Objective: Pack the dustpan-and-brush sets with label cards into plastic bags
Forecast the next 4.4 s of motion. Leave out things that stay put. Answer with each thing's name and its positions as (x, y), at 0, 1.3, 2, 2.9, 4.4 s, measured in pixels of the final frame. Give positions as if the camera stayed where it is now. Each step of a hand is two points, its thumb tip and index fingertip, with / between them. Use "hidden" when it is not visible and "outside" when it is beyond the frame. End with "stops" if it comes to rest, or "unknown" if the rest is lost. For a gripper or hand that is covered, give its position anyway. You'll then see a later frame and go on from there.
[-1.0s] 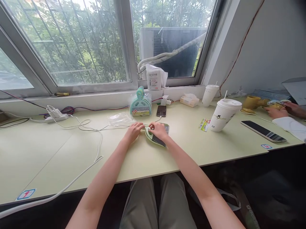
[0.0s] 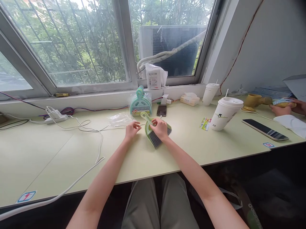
green dustpan: (157, 132) (153, 132) (156, 132) (144, 126) (144, 126)
green hand brush: (154, 134) (151, 135) (152, 134) (145, 127) (144, 128)
colorful label card: (205, 124) (205, 124) (205, 124) (205, 124) (177, 118)
left hand: (141, 127)/(140, 125) (140, 128)/(143, 129) (147, 124)/(147, 121) (140, 126)/(139, 122) (141, 126)/(139, 122)
right hand: (152, 125)/(152, 123) (148, 125)/(149, 124) (150, 125)/(150, 122) (183, 120)/(183, 116) (182, 121)/(178, 119)

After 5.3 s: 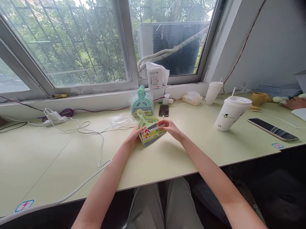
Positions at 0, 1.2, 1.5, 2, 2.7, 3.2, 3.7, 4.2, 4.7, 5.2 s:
green dustpan: (150, 129) (150, 125) (153, 121) (157, 119) (157, 120) (153, 126) (152, 129) (151, 129) (152, 123) (154, 123)
green hand brush: (149, 126) (148, 122) (151, 119) (155, 117) (155, 118) (149, 123) (149, 128) (148, 128) (149, 122) (152, 121)
colorful label card: (153, 133) (156, 129) (159, 126) (159, 125) (159, 126) (156, 131) (155, 132) (151, 135) (153, 129) (157, 128)
clear plastic bag: (121, 121) (121, 121) (121, 121) (121, 124) (119, 124) (126, 125) (128, 121) (132, 123) (135, 115) (140, 115)
left hand: (147, 127)/(148, 123) (135, 120)/(132, 116) (131, 129)/(133, 126) (128, 127)/(125, 123) (126, 129)/(125, 127) (129, 128)/(130, 127) (126, 125)/(126, 125) (140, 126)/(141, 127) (137, 119)/(139, 117) (146, 123)/(148, 121)
right hand: (158, 128)/(157, 125) (158, 127)/(156, 125) (161, 125)/(159, 123) (163, 123)/(162, 121) (163, 125)/(163, 122) (161, 127)/(159, 126) (160, 129)/(159, 127) (157, 131)/(156, 129) (159, 126)/(157, 124) (157, 126)/(158, 124)

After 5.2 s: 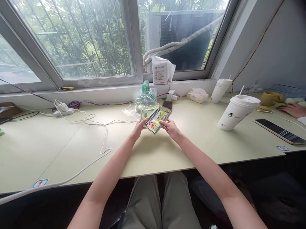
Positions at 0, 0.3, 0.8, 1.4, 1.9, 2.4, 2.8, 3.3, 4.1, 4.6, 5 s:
green dustpan: (156, 118) (157, 111) (156, 108) (159, 109) stops
green hand brush: (153, 116) (156, 110) (156, 106) (157, 108) stops
colorful label card: (158, 122) (160, 117) (160, 115) (162, 115) (160, 116) (162, 116) stops
clear plastic bag: (142, 109) (146, 101) (150, 97) (154, 101) (157, 105) (157, 105) (159, 108) stops
left hand: (148, 117)/(150, 115) (142, 113)/(150, 111) (139, 114)/(149, 110) (148, 114)/(149, 109) (155, 120)/(152, 115) (156, 121)/(152, 116) (159, 123)/(154, 117) (158, 122)/(153, 117) (160, 122)/(156, 117) (157, 119)/(157, 116) (147, 114)/(147, 118)
right hand: (158, 121)/(160, 118) (161, 117)/(162, 116) (162, 118)/(161, 115) (164, 117)/(165, 115) (161, 118)/(163, 117) (163, 116)/(164, 116) (163, 117)/(165, 115) (162, 118)/(164, 116) (165, 115)/(167, 115) (166, 115)/(167, 115) (164, 115)/(165, 116)

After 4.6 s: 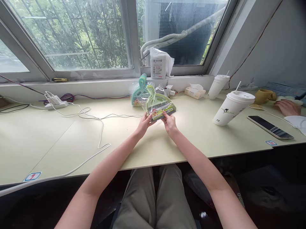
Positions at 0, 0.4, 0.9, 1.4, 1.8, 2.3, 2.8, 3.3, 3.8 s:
green dustpan: (158, 106) (156, 104) (154, 104) (156, 103) (154, 103) (154, 104) (153, 105) (142, 108) (146, 107)
green hand brush: (157, 104) (155, 103) (153, 103) (155, 102) (153, 102) (153, 103) (153, 103) (142, 106) (145, 105)
colorful label card: (161, 111) (159, 111) (157, 111) (158, 110) (156, 111) (156, 111) (156, 112) (144, 114) (148, 114)
clear plastic bag: (157, 103) (155, 103) (154, 104) (156, 105) (154, 105) (154, 105) (154, 106) (143, 109) (146, 108)
left hand: (153, 114)/(153, 111) (143, 108)/(143, 113) (140, 107)/(145, 106) (151, 113)/(150, 109) (148, 112)/(146, 109) (149, 115)/(146, 109) (149, 115)/(146, 109) (137, 114)/(135, 110) (141, 117)/(140, 113)
right hand: (162, 110)/(164, 110) (160, 110)/(161, 111) (158, 111)/(159, 111) (160, 110)/(161, 109) (158, 112)/(159, 111) (157, 113)/(158, 111) (158, 112)/(158, 112) (161, 117)/(156, 108) (159, 113)/(158, 114)

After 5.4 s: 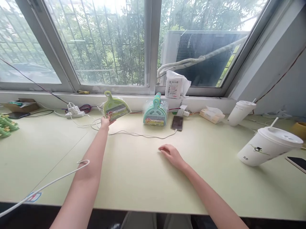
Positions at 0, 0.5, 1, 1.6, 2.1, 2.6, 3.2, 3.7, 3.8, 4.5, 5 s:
green dustpan: (115, 107) (125, 105) (128, 105) stops
green hand brush: (115, 106) (125, 105) (128, 104) stops
colorful label card: (118, 113) (126, 111) stops
clear plastic bag: (116, 107) (126, 106) (129, 105) stops
teal dustpan: (155, 114) (155, 114) (155, 114) (155, 114) (156, 113) (162, 133) (164, 134) (165, 139) (166, 138) (163, 145) (169, 137)
teal hand brush: (155, 113) (155, 113) (155, 113) (155, 113) (156, 112) (161, 131) (163, 132) (164, 137) (165, 137) (162, 144) (168, 136)
colorful label card: (154, 122) (154, 122) (154, 122) (154, 122) (154, 121) (160, 139) (168, 140) (169, 143) (171, 142) (169, 147) (174, 143)
clear plastic bag: (156, 113) (156, 113) (156, 113) (156, 113) (155, 113) (160, 132) (163, 133) (163, 137) (164, 136) (152, 134) (122, 131)
left hand: (110, 114)/(110, 113) (121, 111)/(118, 110) (126, 103)/(122, 101) (153, 115)/(145, 112) (149, 116)/(146, 115) (152, 134)/(149, 131) (156, 138)/(157, 134) (151, 134)/(156, 132) (152, 137)/(155, 131) (145, 129)/(144, 128) (121, 128)/(109, 123)
right hand: (162, 149)/(159, 149) (160, 147)/(156, 146) (158, 147)/(161, 148) (164, 142)/(164, 151) (166, 141)/(164, 147) (160, 144)/(156, 143) (170, 136)/(170, 138) (169, 138)/(174, 133) (170, 138)/(174, 133) (168, 143)/(170, 136) (174, 138)/(177, 134)

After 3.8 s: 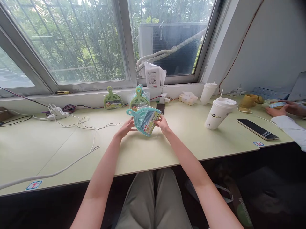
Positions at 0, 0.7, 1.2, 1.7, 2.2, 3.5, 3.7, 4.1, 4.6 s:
teal dustpan: (146, 120) (144, 126) (150, 120) (142, 123) (149, 130) (143, 132) (150, 131) (157, 130) (156, 131)
teal hand brush: (145, 118) (143, 125) (149, 119) (142, 123) (146, 132) (167, 130) (165, 127) (156, 130) (155, 131)
colorful label card: (151, 123) (151, 127) (155, 124) (167, 114) (196, 122) stops
clear plastic bag: (145, 120) (136, 121) (108, 121) (107, 127) stops
left hand: (135, 122)/(139, 118) (130, 117)/(129, 118) (107, 119)/(95, 116) (134, 119)/(136, 120) (141, 121)/(144, 124) (132, 126)/(132, 130) (141, 127)/(139, 133) (143, 131)/(145, 125) (140, 130)/(146, 130)
right hand: (151, 121)/(155, 117) (150, 125)/(151, 120) (155, 121)/(158, 118) (170, 114)/(164, 115) (147, 123)/(148, 125) (165, 125)/(164, 120) (161, 122)/(161, 118) (151, 128)/(150, 125) (151, 129)/(149, 127)

